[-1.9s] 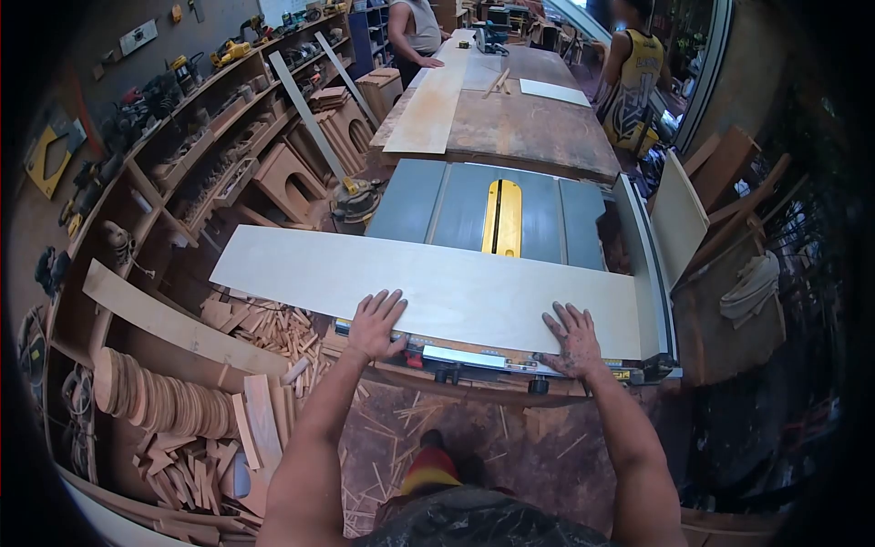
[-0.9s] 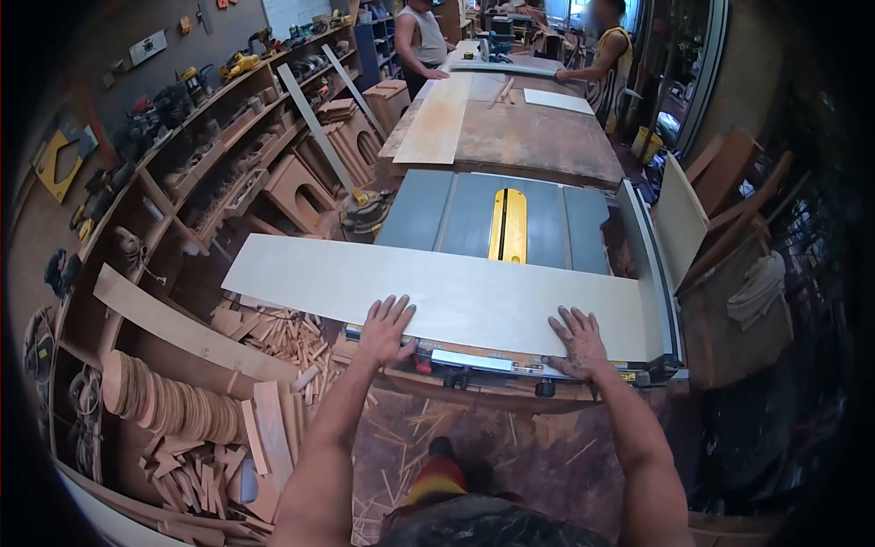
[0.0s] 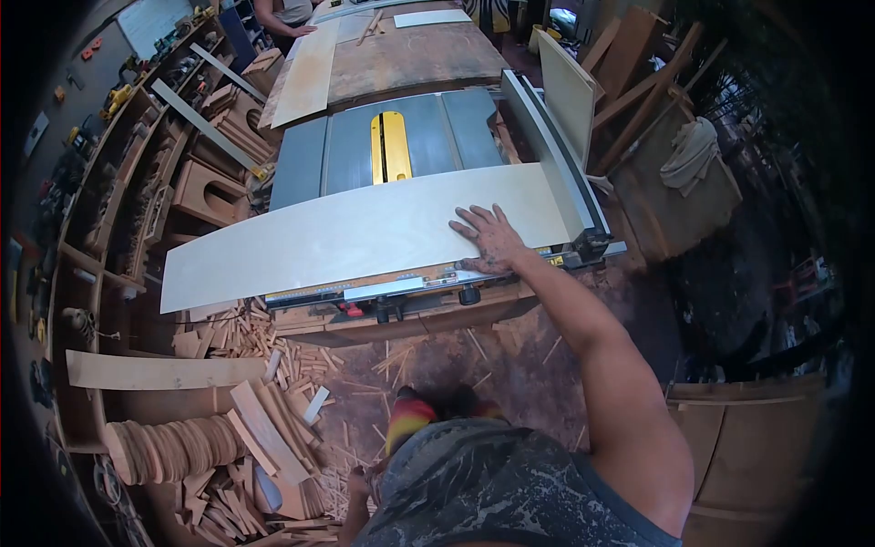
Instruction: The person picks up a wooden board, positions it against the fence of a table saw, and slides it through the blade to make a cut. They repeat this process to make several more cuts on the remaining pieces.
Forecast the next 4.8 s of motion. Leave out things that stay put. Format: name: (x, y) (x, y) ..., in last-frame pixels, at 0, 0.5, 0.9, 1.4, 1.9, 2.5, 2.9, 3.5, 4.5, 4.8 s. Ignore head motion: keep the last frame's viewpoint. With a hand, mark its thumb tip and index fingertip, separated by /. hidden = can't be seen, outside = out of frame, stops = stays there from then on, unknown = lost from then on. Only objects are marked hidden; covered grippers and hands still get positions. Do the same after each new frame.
long pale plywood board: (366, 235) (351, 232) (337, 236) (340, 231) (339, 229) (353, 223) (367, 227) (370, 228) (346, 229) (345, 230)
left hand: (374, 469)/(365, 466) (352, 402)/(345, 395) (346, 346)/(354, 343) (323, 309)/(338, 305) (325, 311)/(339, 308) (319, 313)/(339, 308) (323, 307)/(340, 305) (321, 306)/(339, 303) (319, 313)/(333, 309) (246, 297)/(255, 295)

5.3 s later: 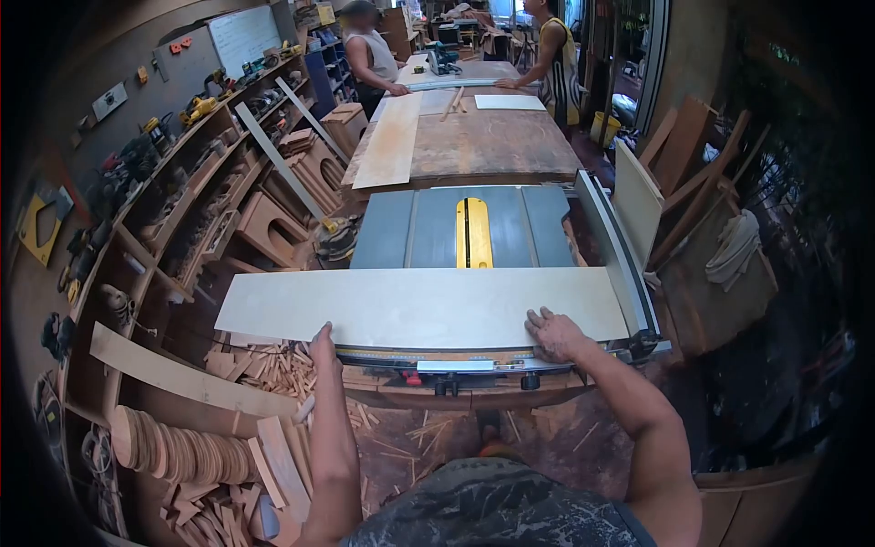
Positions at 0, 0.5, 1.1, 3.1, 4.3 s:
long pale plywood board: (424, 308) (428, 364) (471, 448) hidden (396, 329)
left hand: (326, 324)/(326, 327) (317, 363)/(319, 358) (333, 458)/(337, 449) unknown
right hand: (537, 350)/(532, 323) (536, 432)/(525, 413) (569, 483)/(573, 463) unknown

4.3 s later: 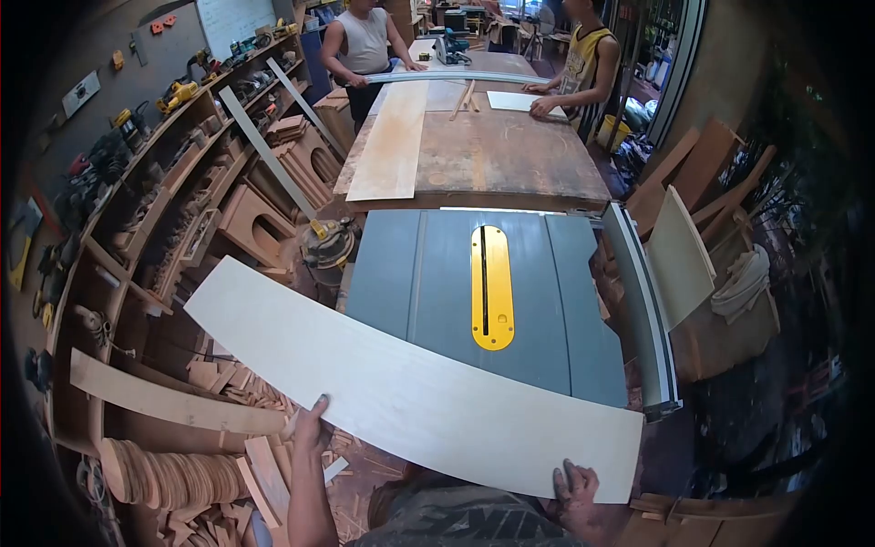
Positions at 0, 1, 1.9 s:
long pale plywood board: (403, 399) (438, 389) (427, 377)
left hand: (325, 398)/(322, 385) (352, 419)/(349, 415) (377, 417)/(378, 419)
right hand: (552, 498)/(555, 474) (566, 440)/(569, 402) (557, 433)/(569, 395)

